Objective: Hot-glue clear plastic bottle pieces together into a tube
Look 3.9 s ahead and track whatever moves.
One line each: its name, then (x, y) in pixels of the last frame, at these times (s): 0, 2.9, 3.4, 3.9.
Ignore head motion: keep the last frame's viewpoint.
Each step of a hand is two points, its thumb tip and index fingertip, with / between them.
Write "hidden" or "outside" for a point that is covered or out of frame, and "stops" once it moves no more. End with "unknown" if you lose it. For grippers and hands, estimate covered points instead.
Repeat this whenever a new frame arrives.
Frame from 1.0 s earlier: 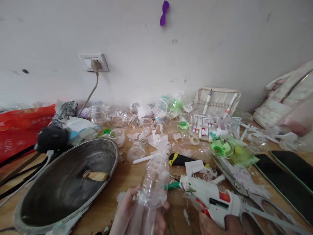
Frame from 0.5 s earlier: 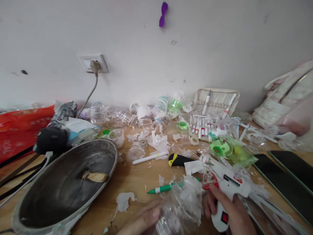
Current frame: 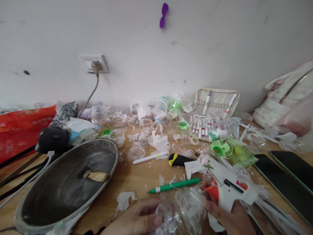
clear plastic bottle tube: (178, 213) (167, 203) stops
left hand: (163, 220)/(175, 214) (146, 206)/(148, 189) (147, 210)/(149, 192) (149, 195)/(148, 187)

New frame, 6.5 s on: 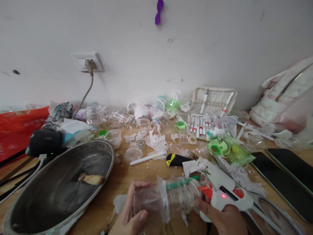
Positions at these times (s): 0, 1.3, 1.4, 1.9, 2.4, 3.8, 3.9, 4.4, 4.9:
clear plastic bottle tube: (166, 200) (170, 200) (170, 201) (171, 201) (173, 197) (168, 202) (168, 200) stops
white hot glue gun: (223, 189) (221, 183) (221, 183) (222, 181) (224, 182) (218, 182) stops
left hand: (144, 207)/(147, 189) (142, 232)/(149, 193) (143, 233)/(149, 193) outside/(148, 195) (147, 222)/(153, 190) (152, 227)/(148, 186) (151, 227)/(148, 186) (149, 222)/(148, 185) (149, 221)/(148, 184)
right hand: (198, 197)/(198, 203) (199, 195)/(197, 192) (198, 196)/(198, 196) (198, 193)/(198, 191) (201, 191)/(199, 191) unknown

